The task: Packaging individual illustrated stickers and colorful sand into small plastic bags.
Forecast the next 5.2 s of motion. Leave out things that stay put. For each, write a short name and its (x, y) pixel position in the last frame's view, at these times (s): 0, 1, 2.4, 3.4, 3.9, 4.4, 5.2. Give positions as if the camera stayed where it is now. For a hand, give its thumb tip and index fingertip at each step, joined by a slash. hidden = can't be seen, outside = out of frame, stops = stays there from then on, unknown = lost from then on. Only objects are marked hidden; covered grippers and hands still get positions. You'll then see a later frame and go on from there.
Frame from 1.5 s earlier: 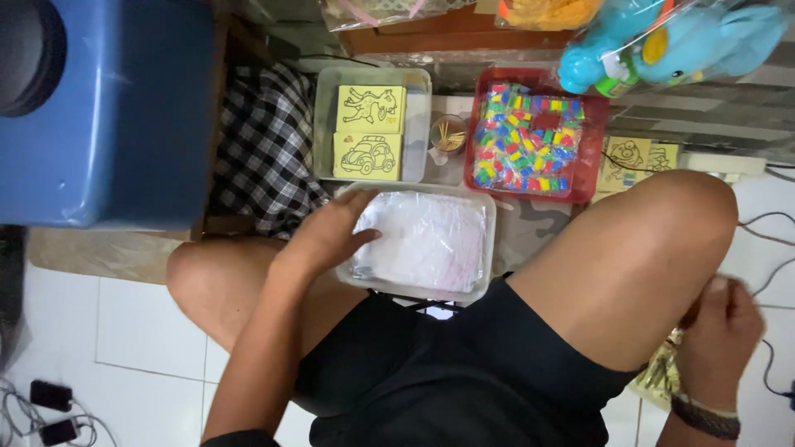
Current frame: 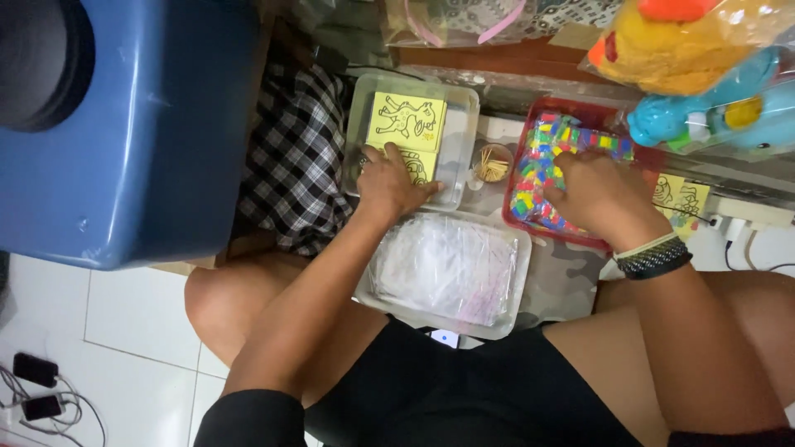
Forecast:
yellow car sticker card: (405, 166) (410, 170) (536, 92) (537, 104) (519, 130) (521, 119) (528, 139)
small clear plastic bag: hidden hidden hidden hidden (431, 199) (466, 187) (443, 169)
left hand: (440, 186)/(389, 153) (423, 182)/(389, 149) (458, 247)/(463, 233) (446, 251)/(457, 237) (406, 174)/(399, 118) (423, 200)/(418, 149) (396, 157)/(392, 134)
right hand: (552, 190)/(563, 169) (529, 193)/(531, 159) (570, 102)/(569, 85) (567, 110)/(572, 101) (520, 144)/(526, 130) (543, 104)/(539, 108) (545, 123)/(543, 130)

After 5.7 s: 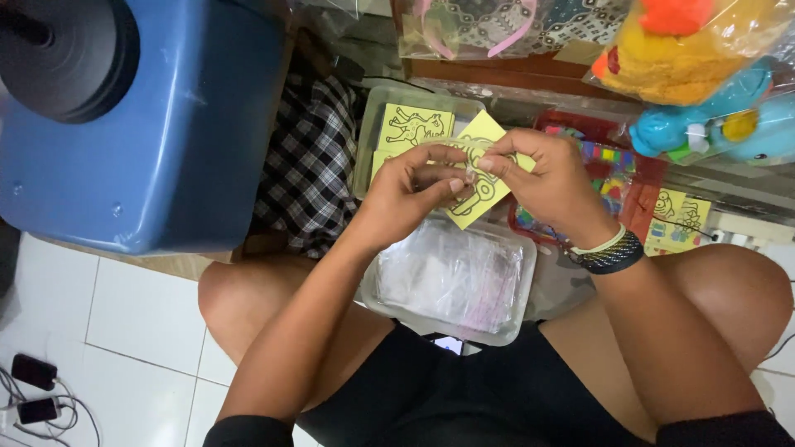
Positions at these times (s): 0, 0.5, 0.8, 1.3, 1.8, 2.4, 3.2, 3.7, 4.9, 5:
yellow car sticker card: (478, 171) (533, 98) (542, 106) (506, 132) (483, 164) (445, 193) (451, 187) (438, 176) (454, 182) (459, 184)
small clear plastic bag: (460, 184) (446, 173) (451, 180) (465, 193) (472, 181) (452, 181) (459, 171) (450, 155) (463, 166) (468, 168)
strip of colored sand packets: hidden hidden hidden hidden hidden hidden hidden hidden (567, 127) (551, 129)
left hand: (461, 185)/(465, 157) (433, 157)/(430, 150) (443, 167)/(440, 159) (457, 186)/(451, 182) (457, 190)/(451, 189) (453, 178)/(454, 170) (456, 184)/(457, 169) (439, 170)/(438, 158) (450, 182)/(451, 162) (460, 186)/(455, 165)
right hand: (480, 161)/(485, 160) (561, 117)/(596, 39) (571, 114)/(587, 98) (539, 132)/(545, 116) (525, 146)/(500, 123) (472, 192)/(466, 169) (486, 169)/(481, 145) (542, 154)/(536, 146) (581, 127)/(604, 121) (562, 130)/(578, 122)

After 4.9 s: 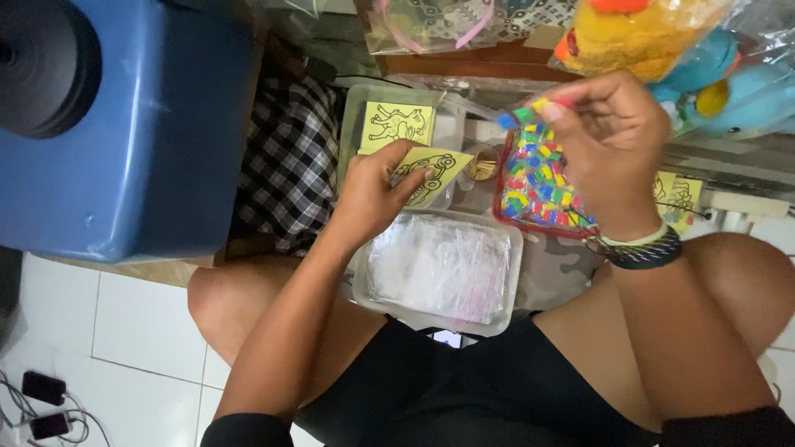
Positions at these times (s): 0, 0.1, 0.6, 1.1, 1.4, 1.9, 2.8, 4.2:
yellow car sticker card: (429, 175) (434, 177) (439, 182) (432, 180) (432, 178) (433, 178) (433, 170) (410, 126)
small clear plastic bag: (436, 159) (442, 160) (447, 165) (437, 159) (437, 159) (438, 161) (437, 157) (410, 102)
strip of colored sand packets: (532, 112) (515, 115) (464, 153) (448, 151) (447, 151) (451, 162) (449, 184) (434, 144)
left hand: (425, 176)/(424, 156) (435, 179)/(428, 158) (438, 183)/(436, 174) (432, 176)/(431, 164) (430, 176)/(430, 164) (434, 177)/(434, 166) (434, 179)/(436, 163) (397, 141)/(394, 127)
right hand: (545, 110)/(566, 103) (527, 115)/(540, 106) (476, 150)/(471, 136) (505, 116)/(510, 77) (474, 149)/(464, 120) (470, 148)/(467, 140) (474, 135)/(462, 135) (450, 151)/(451, 128)

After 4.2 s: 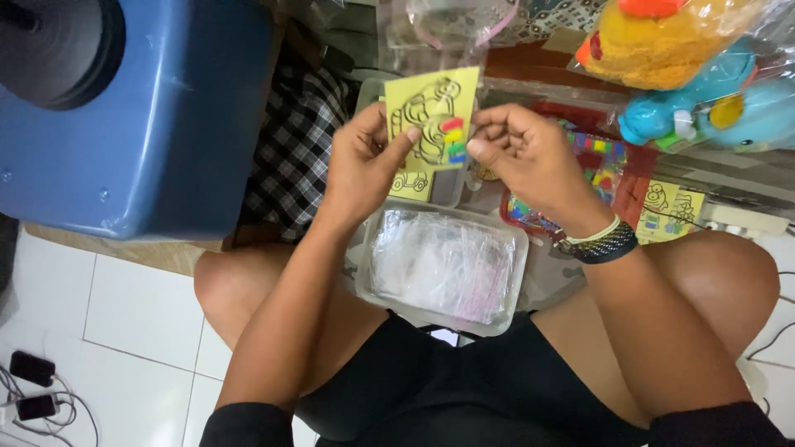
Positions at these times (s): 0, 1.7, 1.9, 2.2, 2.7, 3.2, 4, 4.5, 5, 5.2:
yellow car sticker card: (431, 120) (410, 110) (381, 90) (366, 83) (380, 96) (390, 101) (457, 145) stops
small clear plastic bag: (434, 96) (410, 80) (380, 59) (360, 59) (377, 68) (393, 69) (466, 133) (471, 131) stops
strip of colored sand packets: (455, 140) (426, 136) (402, 114) (396, 107) (409, 118) (413, 124) (465, 160) (472, 166) stops
wooden toothpick: hidden hidden hidden hidden hidden hidden (554, 61) (505, 101) (518, 86) (516, 88)
left hand: (417, 135)/(415, 120) (392, 123)/(384, 101) (366, 107)/(357, 79) (352, 104)/(348, 82) (371, 109)/(366, 93) (381, 115)/(375, 100) (440, 150)/(442, 137) stops

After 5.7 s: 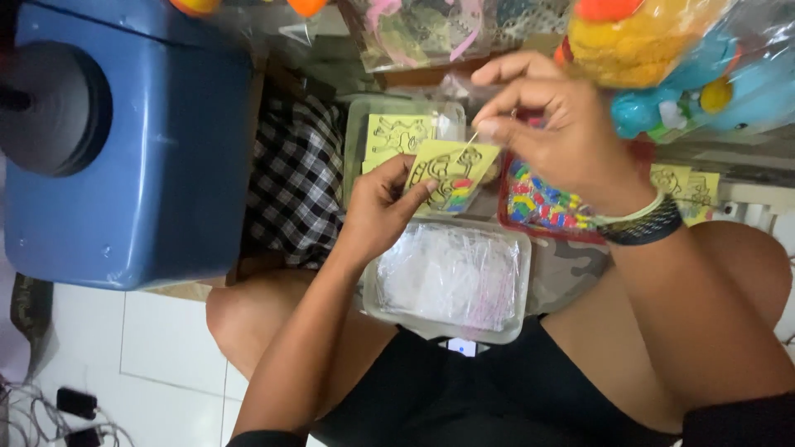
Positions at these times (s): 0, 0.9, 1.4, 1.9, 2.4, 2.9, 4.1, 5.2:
yellow car sticker card: (448, 175) (434, 163) (427, 187) (423, 182) (416, 177) (417, 172) (429, 153) (698, 421)
small clear plastic bag: (453, 156) (435, 146) (430, 164) (426, 157) (416, 173) (417, 172) (429, 153) (698, 421)
strip of colored sand packets: (460, 195) (455, 182) (446, 200) (445, 200) (436, 189) (438, 179) (461, 164) (708, 440)
left hand: (431, 185)/(434, 173) (416, 176)/(420, 163) (405, 163)/(409, 147) (404, 169)/(410, 144) (396, 166)/(395, 140) (395, 164)/(396, 158) (390, 154)/(391, 152) (410, 271)/(424, 238)
right hand: (487, 126)/(480, 125) (471, 139)/(462, 107) (453, 131)/(444, 151) (460, 131)/(448, 119) (449, 156)/(435, 135) (451, 155)/(447, 146) (458, 127)/(465, 127) (725, 437)/(728, 433)

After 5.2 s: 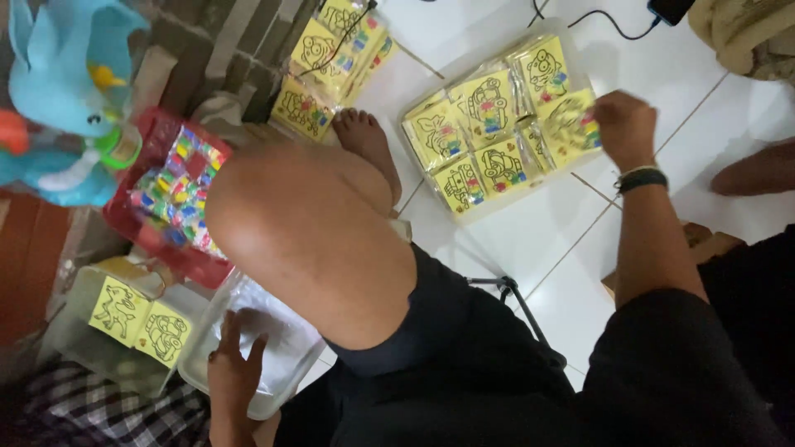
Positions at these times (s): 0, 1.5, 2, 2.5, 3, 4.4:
left hand: (263, 341)/(241, 313) (189, 368)/(165, 342) (173, 341)/(159, 329) (143, 375)/(127, 358) (276, 308)/(249, 290) (71, 409)/(60, 391)
right hand: (599, 112)/(595, 108) (101, 251)/(85, 239) (237, 226)/(206, 193) (190, 198)/(195, 201) (167, 231)/(158, 210) (40, 385)/(23, 379)

